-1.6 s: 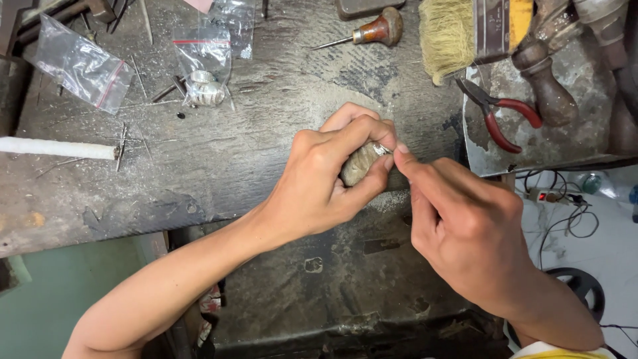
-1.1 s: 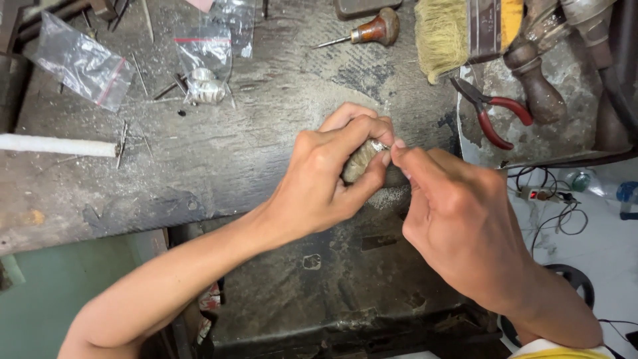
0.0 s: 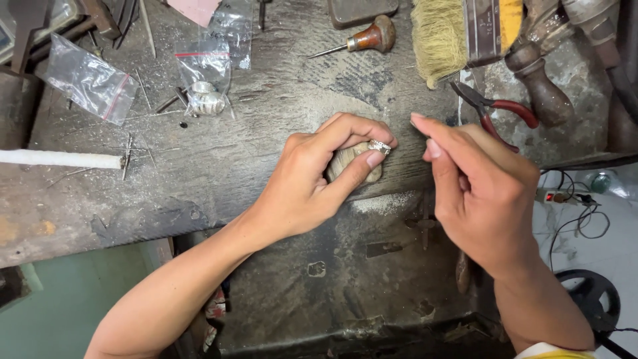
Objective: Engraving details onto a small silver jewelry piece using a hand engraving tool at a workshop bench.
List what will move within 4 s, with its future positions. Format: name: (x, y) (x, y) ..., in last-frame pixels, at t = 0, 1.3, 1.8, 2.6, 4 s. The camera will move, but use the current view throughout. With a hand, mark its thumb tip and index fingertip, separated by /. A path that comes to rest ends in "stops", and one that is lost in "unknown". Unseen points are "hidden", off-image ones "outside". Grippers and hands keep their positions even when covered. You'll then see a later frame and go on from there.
small silver ring: (379, 147) (362, 134) (354, 122) (355, 126) (359, 131)
thin red-handled needle file: (439, 150) hidden (407, 123) (405, 125) (410, 129)
left hand: (379, 154)/(388, 137) (362, 141)/(371, 123) (351, 129)/(358, 111) (355, 133)/(359, 115) (360, 138)/(364, 121)
right hand: (439, 138)/(419, 117) (424, 44)/(398, 27) (419, 127)/(397, 106) (419, 126)/(400, 110) (422, 139)/(399, 115)

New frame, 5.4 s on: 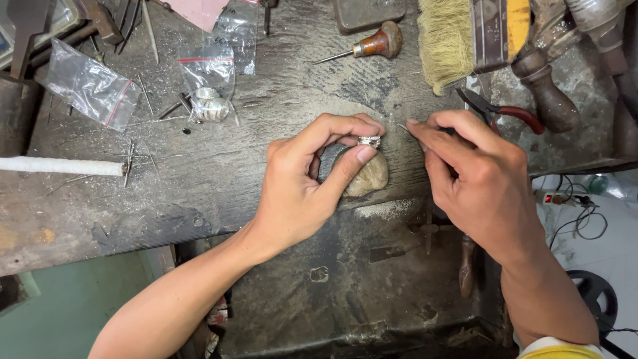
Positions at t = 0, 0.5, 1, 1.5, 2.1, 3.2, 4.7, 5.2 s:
small silver ring: (369, 141) (378, 149) (387, 158) stops
thin red-handled needle file: (417, 138) (422, 136) (415, 170) (405, 167) (402, 168) (398, 167) hidden (408, 124)
left hand: (370, 149)/(375, 131) (378, 158)/(383, 140) (388, 169)/(392, 155) (392, 169)/(395, 157) (392, 168)/(393, 159) (387, 171)/(391, 160) (390, 171)/(390, 160) (394, 168)/(391, 153)
right hand: (430, 139)/(411, 118) (436, 136)/(421, 119) (436, 172)/(418, 162) (429, 173)/(405, 157) (425, 175)/(403, 157) (422, 177)/(399, 159) (432, 18)/outside (425, 133)/(404, 112)

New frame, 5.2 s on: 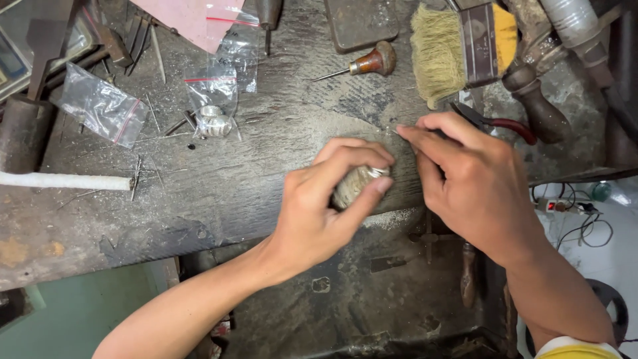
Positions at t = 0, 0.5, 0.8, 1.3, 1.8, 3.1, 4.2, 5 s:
small silver ring: (379, 172) (354, 154) (357, 155) (358, 157) (361, 158) (380, 172) stops
thin red-handled needle file: (404, 138) (398, 139) (398, 142) (409, 154) (409, 151) (410, 151) (410, 182) (398, 181)
left hand: (389, 181)/(386, 166) (362, 161)/(355, 147) (365, 162)/(358, 148) (364, 165)/(359, 148) (367, 165)/(362, 152) (379, 179)/(385, 165) (385, 180)/(389, 168) (386, 184)/(390, 170)
right hand: (420, 146)/(399, 126) (410, 141)/(393, 127) (409, 143)/(392, 129) (422, 158)/(405, 145) (424, 157)/(405, 140) (422, 157)/(407, 140) (430, 182)/(413, 174) (421, 182)/(402, 172)

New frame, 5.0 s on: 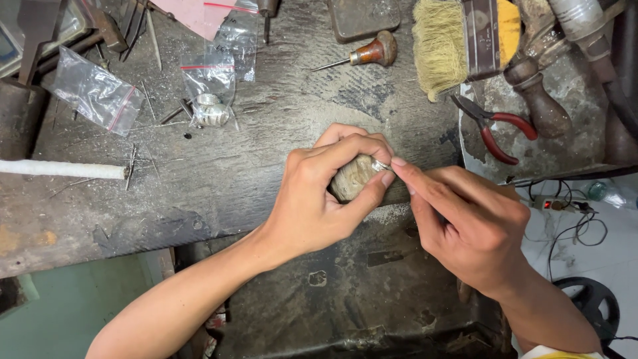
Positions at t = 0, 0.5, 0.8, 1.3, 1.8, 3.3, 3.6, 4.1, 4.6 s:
thin red-handled needle file: (397, 173) (394, 173) (393, 172) (390, 171) (389, 170) (436, 154) (448, 159) stops
engraving tool with round wooden handle: (363, 55) (363, 55) (363, 55) (363, 55) (363, 55) (363, 55) (363, 55) (362, 56) (430, 92)
left hand: (384, 175)/(389, 161) (382, 175)/(387, 162) (383, 175)/(386, 162) (383, 175)/(386, 166) (383, 174)/(388, 165) (372, 166)/(388, 150) stops
right hand: (420, 174)/(400, 163) (420, 175)/(400, 164) (415, 175)/(399, 164) (414, 182)/(390, 166) (416, 185)/(391, 164) (426, 152)/(403, 148) (427, 125)/(419, 114) (365, 66)/(361, 42) (434, 95)/(419, 49)

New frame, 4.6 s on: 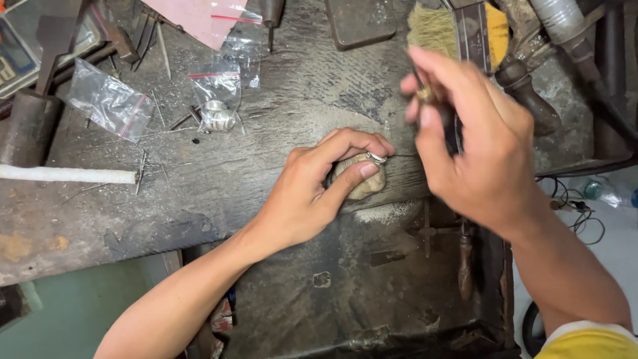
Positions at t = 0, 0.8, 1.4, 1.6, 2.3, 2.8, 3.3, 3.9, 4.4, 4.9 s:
engraving tool with round wooden handle: (427, 95) (429, 189) stops
right hand: (430, 98)/(415, 55) (402, 168)/(390, 157) (404, 166)/(389, 160) (403, 168)/(390, 158) (404, 167)/(389, 159) (402, 167)/(389, 158) (403, 167)/(390, 158) (403, 169)/(393, 162) stops

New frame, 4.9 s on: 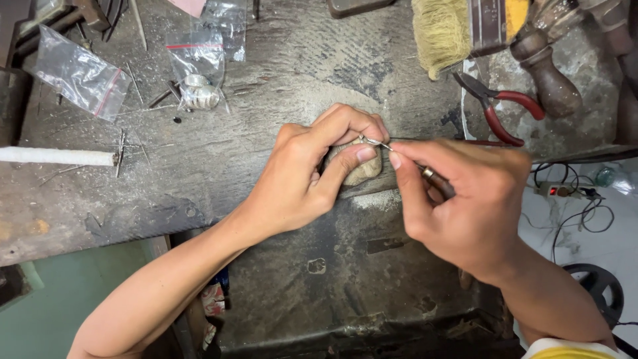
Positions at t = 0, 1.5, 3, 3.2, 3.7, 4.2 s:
engraving tool with round wooden handle: (429, 174) (422, 178) (429, 175) (428, 173) (404, 190) (430, 186)

